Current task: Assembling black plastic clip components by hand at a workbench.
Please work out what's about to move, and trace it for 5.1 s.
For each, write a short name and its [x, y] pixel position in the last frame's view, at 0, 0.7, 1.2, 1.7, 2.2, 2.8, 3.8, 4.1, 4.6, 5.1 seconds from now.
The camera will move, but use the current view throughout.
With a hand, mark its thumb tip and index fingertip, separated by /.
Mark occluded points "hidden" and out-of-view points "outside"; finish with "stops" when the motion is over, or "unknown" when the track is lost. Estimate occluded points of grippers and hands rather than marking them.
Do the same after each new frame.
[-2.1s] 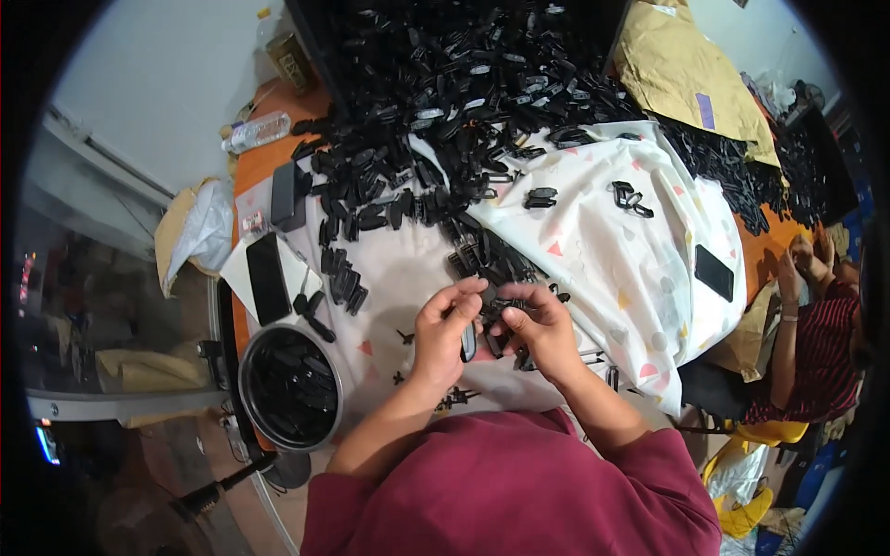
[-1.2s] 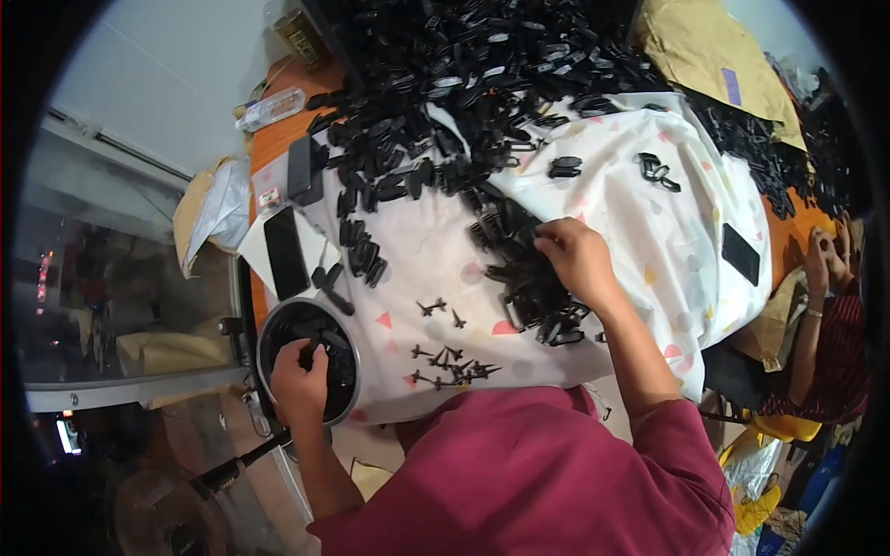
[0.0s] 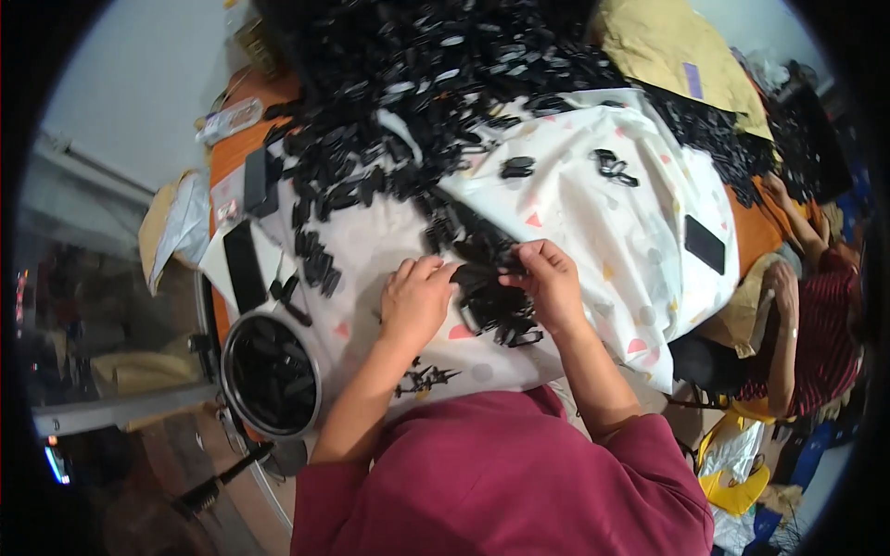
black plastic clip: hidden [428, 273] [427, 278] [432, 268] [420, 286] [420, 259] [417, 292] [404, 273] hidden hidden
black plastic clip: [517, 167] [517, 167] [517, 167] [517, 167] [517, 167] [502, 198] [436, 248] [438, 252] [433, 257] [383, 240]
left hand: [445, 290]/[444, 279] [426, 287]/[423, 270] [414, 276]/[411, 253] [422, 272]/[429, 251] [416, 264]/[422, 257] [432, 267]/[413, 248] [427, 253]/[431, 239] [438, 268]/[434, 244] [437, 264]/[439, 241] [403, 235]/[398, 230]
right hand: [520, 253]/[514, 251] [468, 262]/[464, 255] [453, 290]/[438, 267] [450, 304]/[446, 273] [508, 255]/[515, 241] [504, 215]/[516, 201] [449, 268]/[454, 250] [472, 262]/[465, 237] [462, 281]/[448, 248] [450, 237]/[461, 230]

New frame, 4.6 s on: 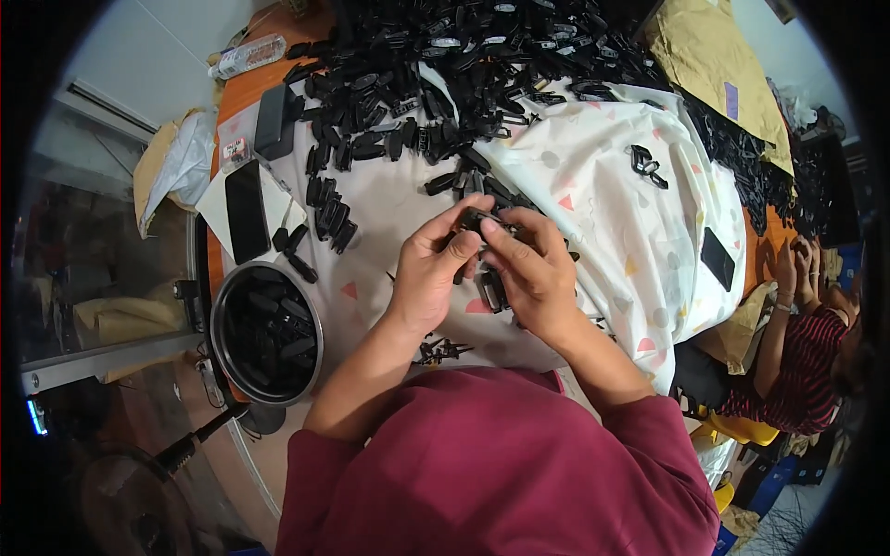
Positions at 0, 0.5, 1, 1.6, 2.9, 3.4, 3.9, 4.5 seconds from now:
black plastic clip: [476, 222] [406, 195] [408, 208] [411, 237] hidden hidden hidden hidden
black plastic clip: [441, 183] [441, 183] [426, 201] [455, 217] hidden hidden hidden hidden
bunch of black clip frames: [648, 165] [648, 165] [648, 165] [648, 165] [641, 157] [518, 177] hidden hidden
black plastic clip: hidden hidden hidden hidden [468, 211] [446, 227] [467, 231] [478, 235]
left hand: [475, 231]/[478, 206] [429, 193]/[423, 187] [428, 213]/[418, 188] [459, 236]/[450, 200] [289, 284]/[269, 265] [445, 245]/[441, 227] [462, 254]/[455, 212] [474, 255]/[469, 219]
right hand: [497, 253]/[492, 215] [479, 203]/[490, 198] [471, 182]/[464, 172] [486, 197]/[488, 210] [628, 153]/[635, 144] [509, 190]/[506, 168] [487, 221]/[497, 204] [510, 250]/[497, 215]

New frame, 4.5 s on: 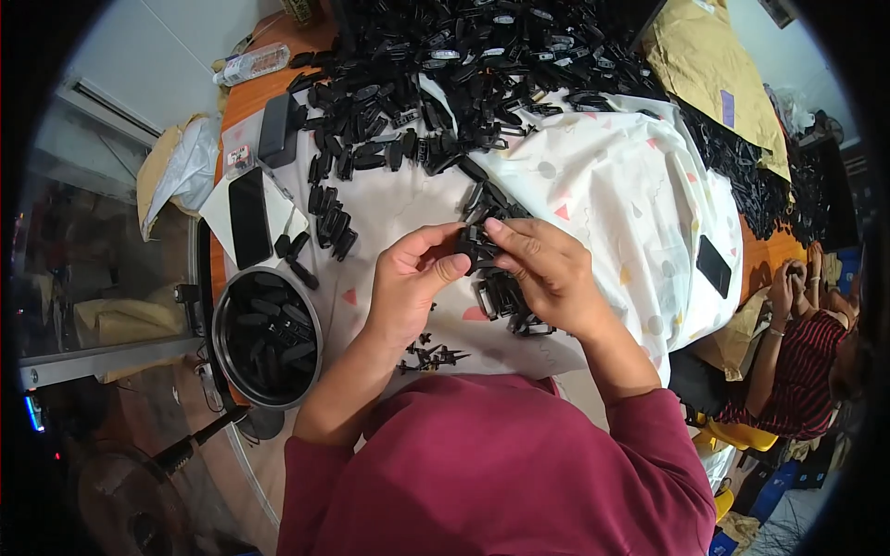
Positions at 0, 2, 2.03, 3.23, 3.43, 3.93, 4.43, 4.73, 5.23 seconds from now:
black plastic clip: [473, 243] [444, 241] [443, 241] [420, 299] hidden hidden hidden hidden hidden
black plastic clip: hidden [482, 227] [481, 228] [437, 258] [395, 274] hidden hidden hidden hidden
black plastic clip: [473, 170] [473, 170] [473, 170] [473, 170] [473, 170] [470, 175] [466, 180] [477, 205] [485, 205]
left hand: [469, 263]/[465, 228] [480, 243]/[479, 216] [478, 244]/[477, 216] [406, 246]/[429, 244] [385, 237]/[388, 248] [468, 177]/[474, 164] [453, 174]/[455, 171] [466, 226]/[474, 207] [481, 228]/[469, 222]
right hand: [504, 258]/[491, 224] [515, 246]/[512, 217] [517, 247]/[513, 218] [455, 270]/[463, 259] [467, 228]/[468, 209] [468, 244]/[462, 222] [522, 206]/[526, 161] [503, 196]/[497, 186] [512, 217]/[508, 197]

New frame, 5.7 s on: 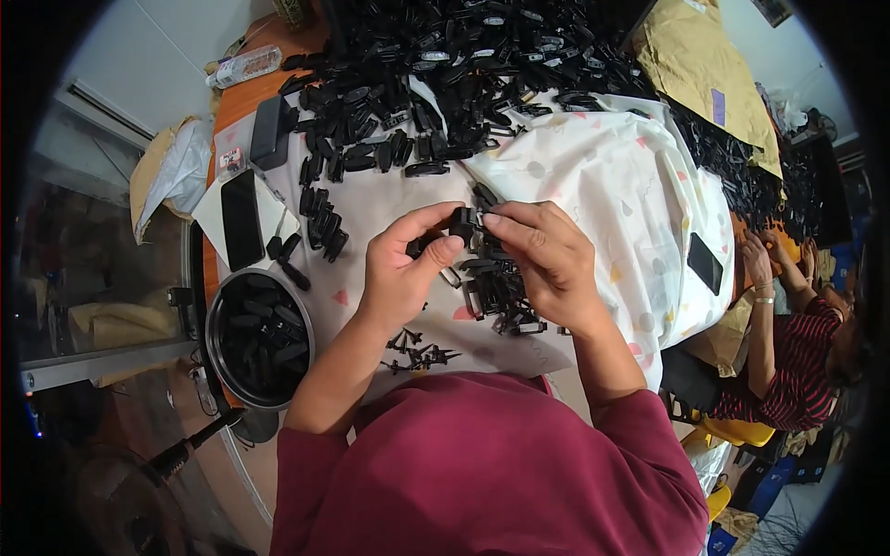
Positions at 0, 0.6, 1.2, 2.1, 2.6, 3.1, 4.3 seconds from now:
black plastic clip: [466, 222] [466, 245] hidden hidden hidden hidden hidden
black plastic clip: hidden hidden hidden [410, 237] [435, 245] [459, 257] [363, 240]
black clip frame: hidden hidden hidden [465, 234] [472, 239] [478, 257] hidden
left hand: [456, 241]/[453, 206] [455, 243]/[465, 222] [307, 298]/[291, 279] [404, 252]/[393, 234] [455, 259]/[429, 242] [459, 272]/[452, 248] [385, 233]/[378, 230]
right hand: [517, 242]/[495, 218] [487, 251]/[492, 215] [471, 235]/[484, 221] [484, 229]/[472, 221] [497, 230]/[485, 231] [485, 246]/[490, 254] [462, 234]/[460, 217]

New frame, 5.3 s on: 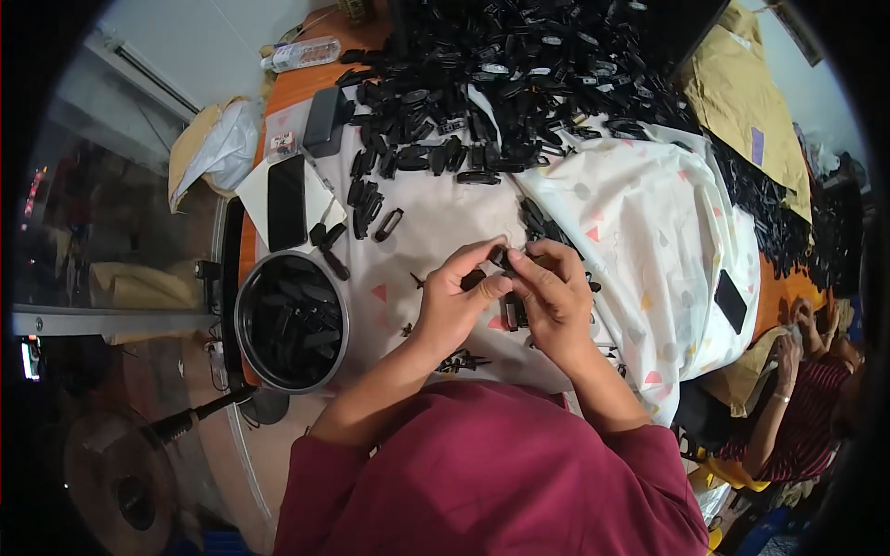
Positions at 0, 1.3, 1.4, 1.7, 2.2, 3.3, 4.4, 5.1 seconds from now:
black plastic clip: hidden [455, 228] [464, 229] [482, 241] [492, 248] hidden hidden hidden
black clip frame: hidden [499, 216] [504, 220] [511, 245] [501, 252] hidden hidden hidden
black plastic clip: hidden hidden hidden hidden hidden hidden [451, 252] [490, 262]
left hand: [504, 271]/[505, 245] [452, 247]/[436, 230] [463, 252]/[447, 234] [488, 263]/[476, 232] [498, 264]/[491, 237] [363, 230]/[351, 225] [455, 259]/[459, 245] [491, 276]/[487, 245]
right hand: [519, 281]/[516, 251] [510, 223]/[503, 200] [514, 225]/[506, 199] [524, 261]/[520, 226] [518, 274]/[510, 241] [439, 265]/[435, 250] [530, 225]/[531, 208] [527, 255]/[529, 259]

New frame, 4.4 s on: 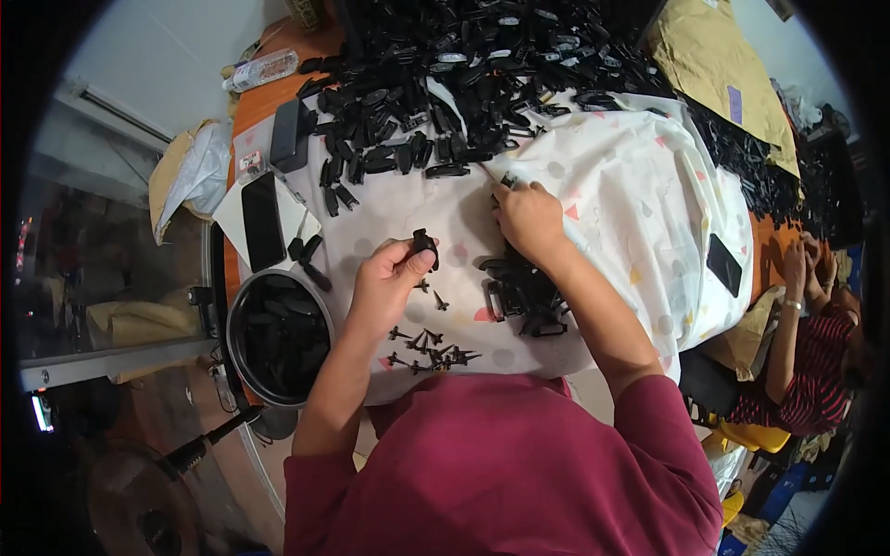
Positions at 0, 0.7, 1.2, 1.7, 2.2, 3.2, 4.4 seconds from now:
black plastic clip: [424, 250] [462, 257] [467, 254] [480, 258] [474, 258] [457, 258] [452, 241]
black plastic clip: hidden [502, 185] [502, 185] [502, 185] [491, 189] [494, 250] [479, 215]
black clip frame: hidden hidden hidden hidden hidden [525, 241] [483, 219]
left hand: [428, 257]/[431, 241] [464, 271]/[456, 240] [470, 270]/[462, 233] [459, 234]/[469, 226] [498, 195]/[478, 186] [499, 272]/[496, 234] [453, 192]/[470, 191]
right hand: [505, 210]/[504, 192] [499, 244]/[502, 248] [488, 253]/[491, 258] [502, 264]/[511, 251] [513, 253]/[517, 244] [532, 233]/[529, 216] [480, 231]/[487, 228]

